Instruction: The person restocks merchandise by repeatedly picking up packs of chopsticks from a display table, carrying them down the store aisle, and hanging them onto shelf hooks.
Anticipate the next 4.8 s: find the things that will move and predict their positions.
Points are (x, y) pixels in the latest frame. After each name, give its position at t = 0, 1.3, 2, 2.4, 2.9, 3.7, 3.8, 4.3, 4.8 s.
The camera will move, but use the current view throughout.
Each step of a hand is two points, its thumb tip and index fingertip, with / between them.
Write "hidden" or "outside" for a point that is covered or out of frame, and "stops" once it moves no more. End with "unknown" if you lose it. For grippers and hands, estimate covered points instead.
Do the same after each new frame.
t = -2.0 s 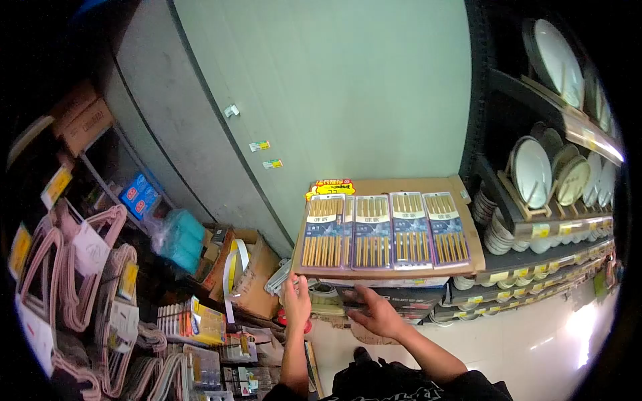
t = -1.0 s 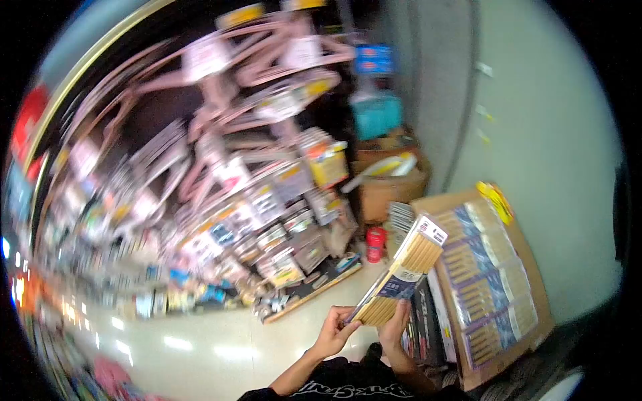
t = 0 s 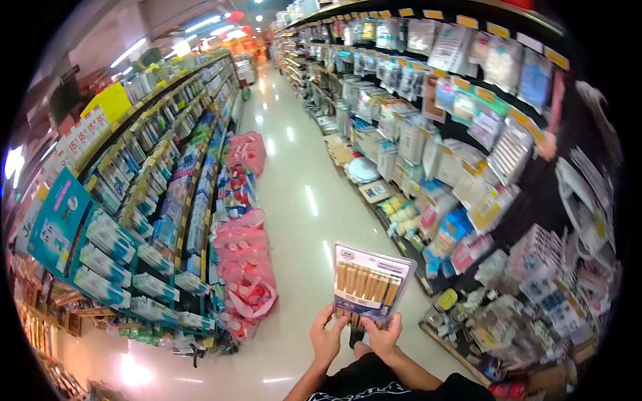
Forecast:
pack of bamboo chopsticks: (367, 289) (281, 127) (274, 99) (279, 89) (277, 81) (279, 70) (285, 66) (306, 58) (311, 56)
left hand: (345, 318)/(335, 307) (276, 141)/(276, 143) (275, 113)/(273, 115) (278, 97)/(277, 99) (274, 88)/(273, 90) (275, 76)/(276, 76) (279, 71)/(280, 72) (300, 62)/(301, 62) (306, 59)/(307, 59)
right hand: (363, 319)/(380, 311) (287, 133)/(293, 132) (280, 104)/(285, 103) (283, 90)/(287, 89) (279, 83)/(282, 83) (280, 71)/(282, 72) (283, 68)/(285, 69) (303, 61)/(306, 61) (307, 58)/(310, 58)

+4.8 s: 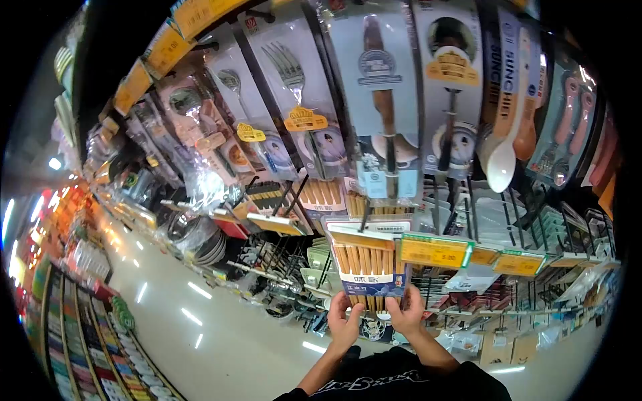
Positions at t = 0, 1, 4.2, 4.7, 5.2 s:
left hand: (361, 304)/(349, 291) (389, 293)/(375, 286) unknown
right hand: (387, 299)/(398, 284) (450, 352)/(468, 339) unknown

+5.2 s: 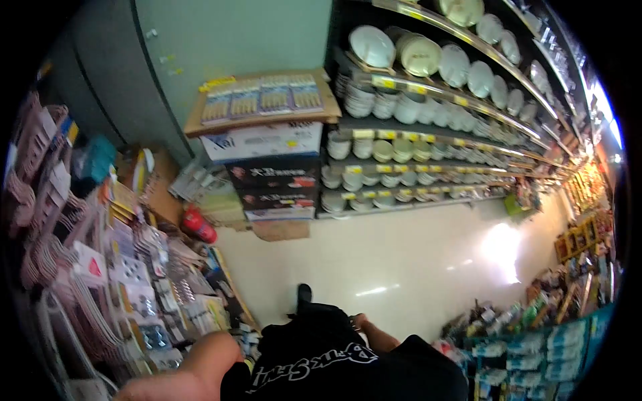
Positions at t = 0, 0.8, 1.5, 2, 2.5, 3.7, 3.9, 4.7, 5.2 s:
pack of bamboo chopsticks: (216, 104) (216, 104) (209, 133) (279, 360) outside hidden hidden hidden hidden
left hand: (106, 374)/(108, 392) (211, 112)/(200, 117) (214, 149)/(202, 153) (336, 337)/(324, 362) outside unknown
right hand: (345, 310)/(344, 311) (226, 125)/(228, 117) (239, 147)/(231, 152) (310, 325)/(307, 333) outside unknown

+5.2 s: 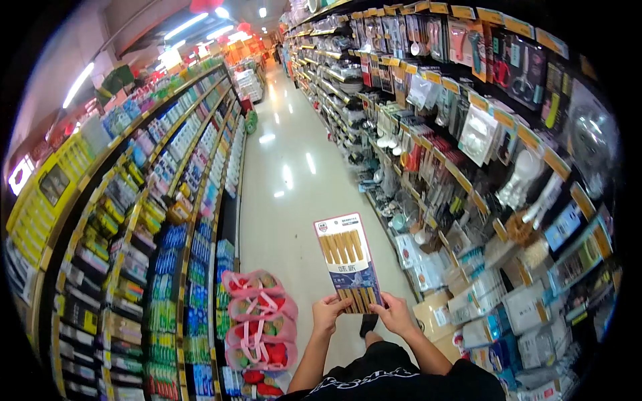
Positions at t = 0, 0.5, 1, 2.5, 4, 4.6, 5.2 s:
pack of bamboo chopsticks: (348, 265) (324, 162) (336, 118) (383, 94) (396, 80) (396, 80) hidden
left hand: (350, 298)/(347, 293) (329, 192)/(325, 187) (333, 135)/(333, 133) (372, 98)/(375, 97) (384, 87)/(386, 82) (375, 156)/(376, 160) (405, 270)/(400, 266)
right hand: (373, 305)/(375, 294) (345, 192)/(347, 186) (344, 138)/(348, 135) (375, 102)/(380, 103) (375, 106)/(382, 110) (356, 154)/(363, 167) (376, 254)/(378, 275)

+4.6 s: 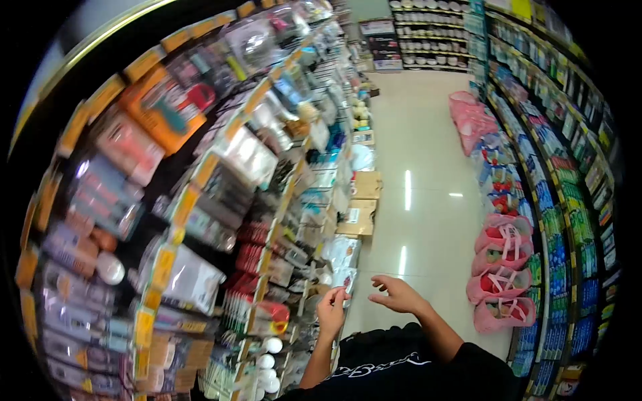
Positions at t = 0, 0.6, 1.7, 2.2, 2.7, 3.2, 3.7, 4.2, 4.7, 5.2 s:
left hand: (341, 291)/(343, 289) (399, 149)/(399, 162) (406, 69)/(406, 78) (411, 44)/(409, 50) (402, 41)/(402, 43) (394, 37)/(395, 38) (389, 31)/(388, 32) (376, 27)/(376, 27) (370, 17)/(368, 19) (370, 15)/(369, 16)
right hand: (369, 300)/(372, 281) (415, 173)/(417, 169) (419, 76)/(421, 79) (420, 58)/(425, 62) (401, 39)/(401, 40) (392, 30)/(394, 33) (384, 25)/(386, 29) (377, 23)/(378, 25) (375, 16)/(375, 15) (377, 16)/(375, 16)

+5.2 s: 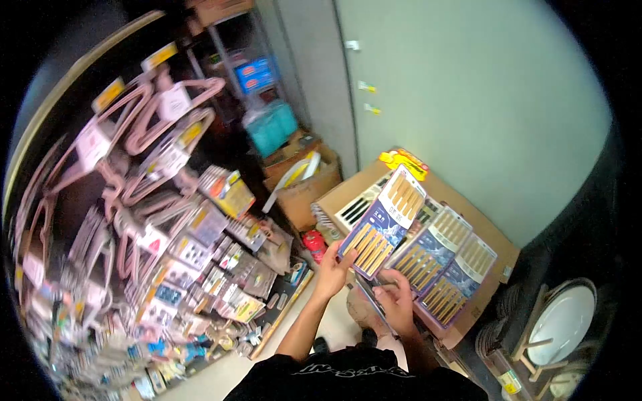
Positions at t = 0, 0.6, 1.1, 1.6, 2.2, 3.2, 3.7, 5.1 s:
pack of bamboo chopsticks: (383, 223) (191, 394) outside outside hidden hidden hidden hidden
left hand: (353, 252)/(351, 245) outside outside outside unknown
right hand: (375, 294)/(385, 272) outside outside outside outside unknown

